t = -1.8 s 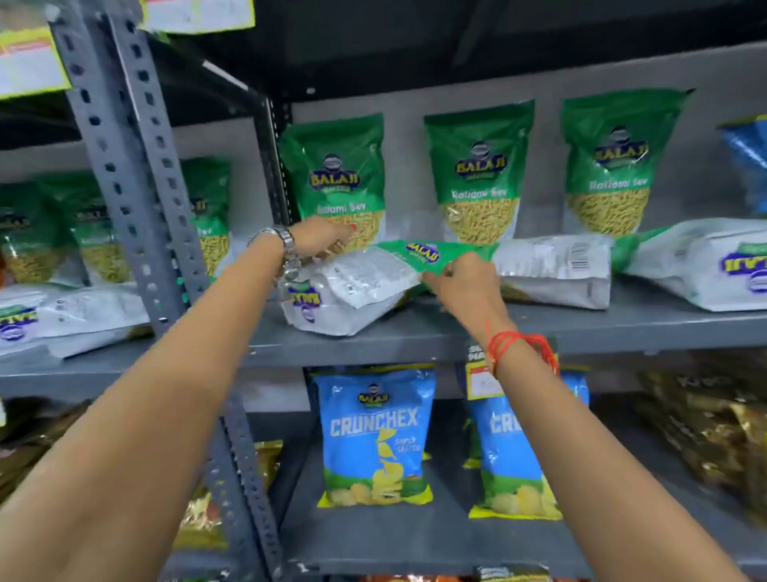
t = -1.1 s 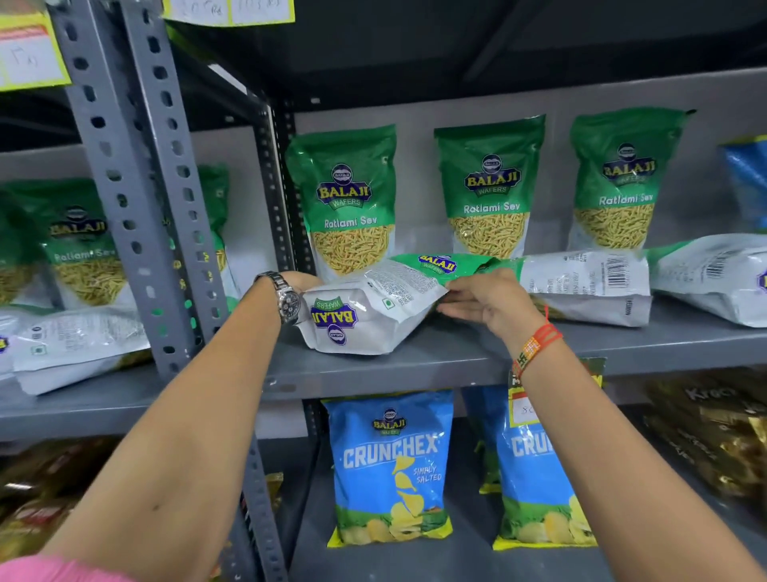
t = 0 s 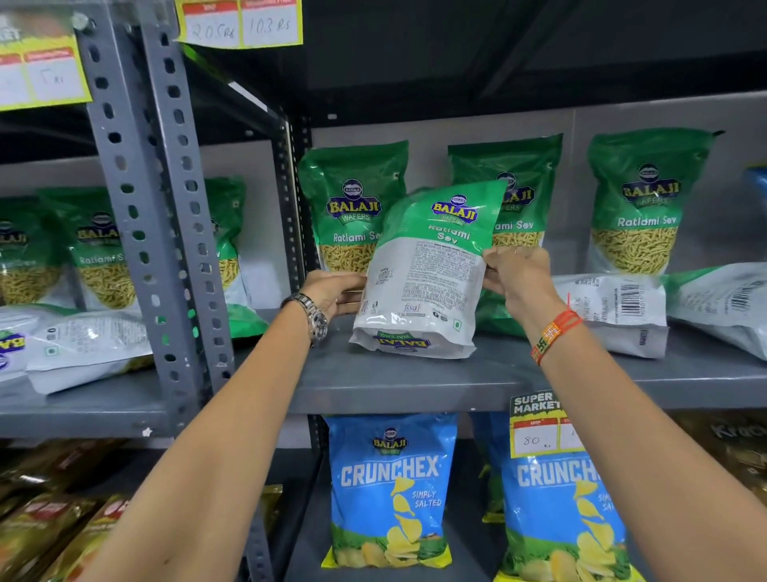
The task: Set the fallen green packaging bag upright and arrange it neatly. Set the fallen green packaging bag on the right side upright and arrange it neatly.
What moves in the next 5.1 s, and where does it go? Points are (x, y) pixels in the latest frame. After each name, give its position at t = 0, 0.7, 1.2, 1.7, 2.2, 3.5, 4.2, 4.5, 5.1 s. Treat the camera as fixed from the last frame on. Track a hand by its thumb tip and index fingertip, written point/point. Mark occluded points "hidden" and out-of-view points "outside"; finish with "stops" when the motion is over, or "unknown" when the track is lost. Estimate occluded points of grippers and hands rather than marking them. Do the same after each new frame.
green and white Balaji Ratlami Sev bag: (427, 269) (391, 241) (392, 238) (391, 238) (348, 236) (351, 231) (349, 226) (349, 232) (349, 232)
left hand: (365, 283)/(368, 281) (332, 281)/(333, 279) (325, 266)/(323, 261) (410, 292)/(341, 248) (335, 272)/(329, 265) (291, 252)/(308, 268) (288, 260)/(309, 271) (327, 313)/(298, 287) (506, 301)/(493, 334)
right hand: (486, 255)/(486, 252) (447, 243)/(446, 243) (448, 269)/(436, 247) (428, 288)/(429, 267) (397, 252)/(405, 249) (390, 252)/(403, 245) (394, 260)/(404, 256) (478, 226)/(483, 224) unknown

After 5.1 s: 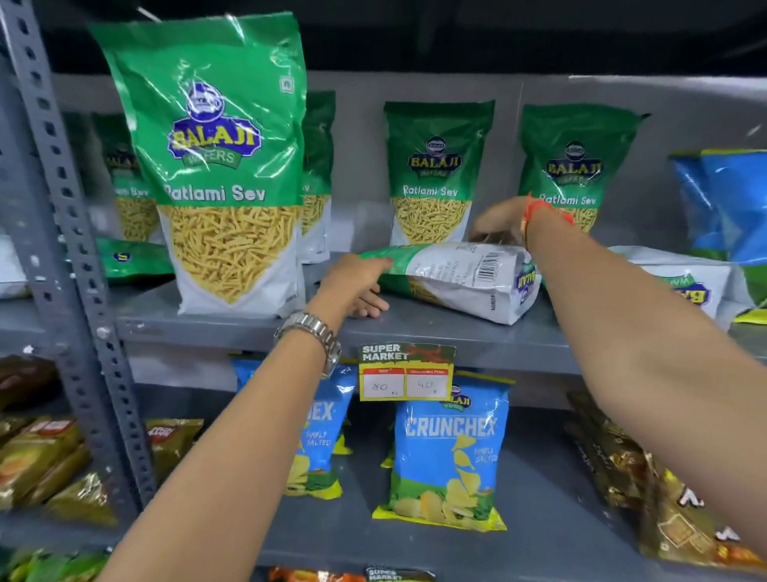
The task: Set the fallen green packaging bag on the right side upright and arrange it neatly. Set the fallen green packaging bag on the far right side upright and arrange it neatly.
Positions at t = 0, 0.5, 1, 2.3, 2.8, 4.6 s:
green and white Balaji Ratlami Sev bag: (449, 276) (444, 274) (450, 192) (431, 187) stops
green and white Balaji Ratlami Sev bag: (681, 282) (681, 282) (681, 282) (681, 282) (681, 282) (625, 293)
left hand: (392, 260)/(381, 292) (386, 262)/(383, 259) (390, 183)/(398, 180) (413, 227)/(408, 210) (373, 209)/(377, 219) (559, 274)/(565, 277)

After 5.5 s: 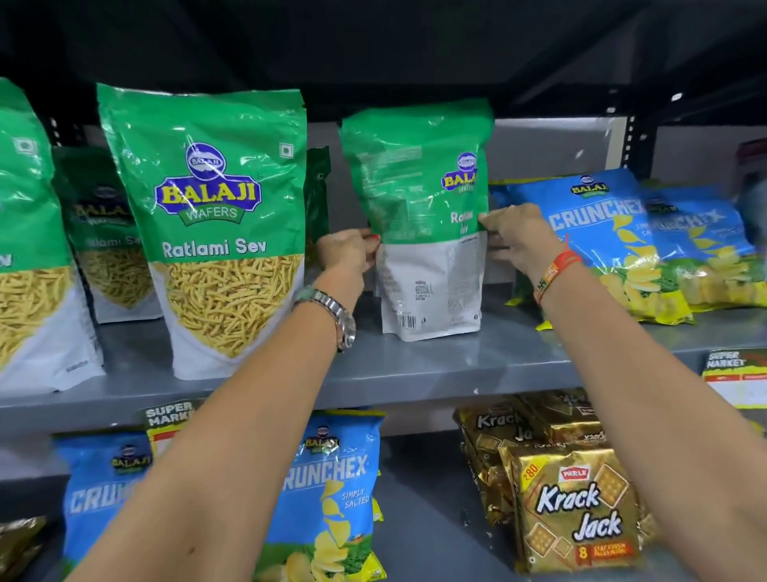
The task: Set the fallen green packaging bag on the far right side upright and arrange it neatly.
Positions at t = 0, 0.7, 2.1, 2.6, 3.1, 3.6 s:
green and white Balaji Ratlami Sev bag: (423, 222) (437, 222) (387, 224) (406, 224) (426, 226) (440, 225)
left hand: (379, 245)/(373, 234) (435, 234)/(397, 245) (350, 240)/(351, 259) (364, 243)/(378, 262) (384, 250)/(405, 265) (420, 263)/(400, 260)
right hand: (476, 217)/(475, 216) (490, 262)/(482, 235) (417, 261)/(418, 270) (439, 263)/(438, 261) (466, 267)/(462, 266) (468, 293)/(480, 272)

